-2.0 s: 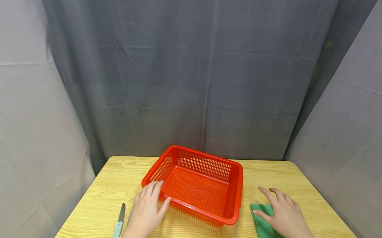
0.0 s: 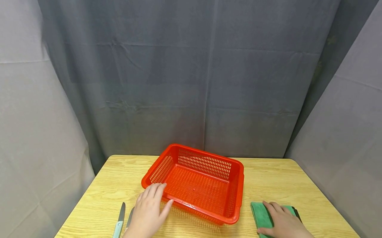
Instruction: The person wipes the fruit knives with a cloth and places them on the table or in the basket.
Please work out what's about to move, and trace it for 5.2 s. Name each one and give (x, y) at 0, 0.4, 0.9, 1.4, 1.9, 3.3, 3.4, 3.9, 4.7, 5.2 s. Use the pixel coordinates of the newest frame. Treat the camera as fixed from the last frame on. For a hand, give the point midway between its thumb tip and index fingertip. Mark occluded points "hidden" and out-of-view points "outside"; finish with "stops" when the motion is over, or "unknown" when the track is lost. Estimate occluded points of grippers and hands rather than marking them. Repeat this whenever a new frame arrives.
right hand: (262, 213) (263, 214) (262, 215) (261, 216) (260, 218) (266, 221) (266, 222) (266, 223) (268, 214) (270, 204)

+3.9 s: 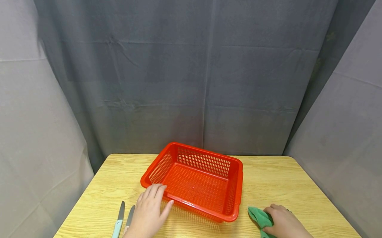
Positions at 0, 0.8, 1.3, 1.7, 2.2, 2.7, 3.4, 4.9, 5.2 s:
green cloth with black trim: (264, 220) (267, 216) (267, 212) (268, 212) stops
fruit knife with light blue handle: hidden hidden hidden (137, 220) (137, 220) (138, 220) (139, 220) (133, 206) (130, 203)
left hand: (176, 191) (172, 191) (161, 191) (146, 201) (148, 219) (146, 225) (148, 228) (137, 214) (132, 210)
right hand: (265, 220) (267, 211) (269, 201) (270, 199) (271, 198) (272, 198) (272, 197) (274, 196) (274, 195)

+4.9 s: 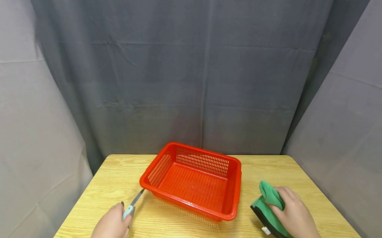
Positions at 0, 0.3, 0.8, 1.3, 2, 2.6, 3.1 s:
green cloth with black trim: (268, 209) (268, 208) (268, 208) (267, 205) (262, 197) (253, 189) (245, 185)
fruit knife with light blue handle: (132, 206) (129, 203) (120, 196) (124, 185) (143, 179) (155, 178) (162, 177)
left hand: (136, 214) (132, 210) (123, 203) (127, 192) (145, 186) (157, 186) (164, 185)
right hand: (272, 194) (272, 194) (273, 193) (272, 189) (267, 181) (261, 173) (254, 169)

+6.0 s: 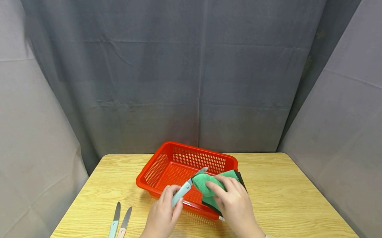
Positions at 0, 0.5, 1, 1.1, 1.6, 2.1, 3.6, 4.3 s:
green cloth with black trim: (214, 188) (213, 187) (213, 188) (214, 187) (221, 184) (221, 183) (221, 184) (224, 181)
right hand: (217, 187) (216, 186) (215, 185) (215, 184) (223, 178) (223, 178) (221, 180) (226, 177)

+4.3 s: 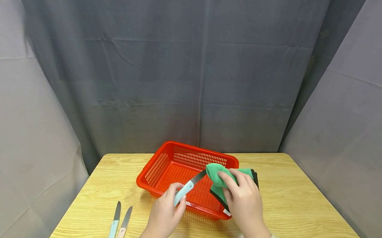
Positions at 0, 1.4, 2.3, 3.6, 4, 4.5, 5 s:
green cloth with black trim: (225, 182) (222, 185) (223, 183) (214, 189) (213, 190) (217, 186) (221, 185)
right hand: (227, 177) (222, 179) (225, 178) (213, 186) (213, 187) (218, 183) (222, 181)

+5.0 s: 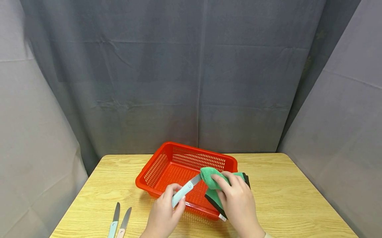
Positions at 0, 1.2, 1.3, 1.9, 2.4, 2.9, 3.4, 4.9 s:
green cloth with black trim: (219, 185) (211, 190) (211, 190) (220, 185) (226, 182) (222, 184) (211, 190) (226, 182)
right hand: (220, 181) (211, 188) (212, 188) (222, 180) (228, 176) (224, 179) (213, 188) (227, 177)

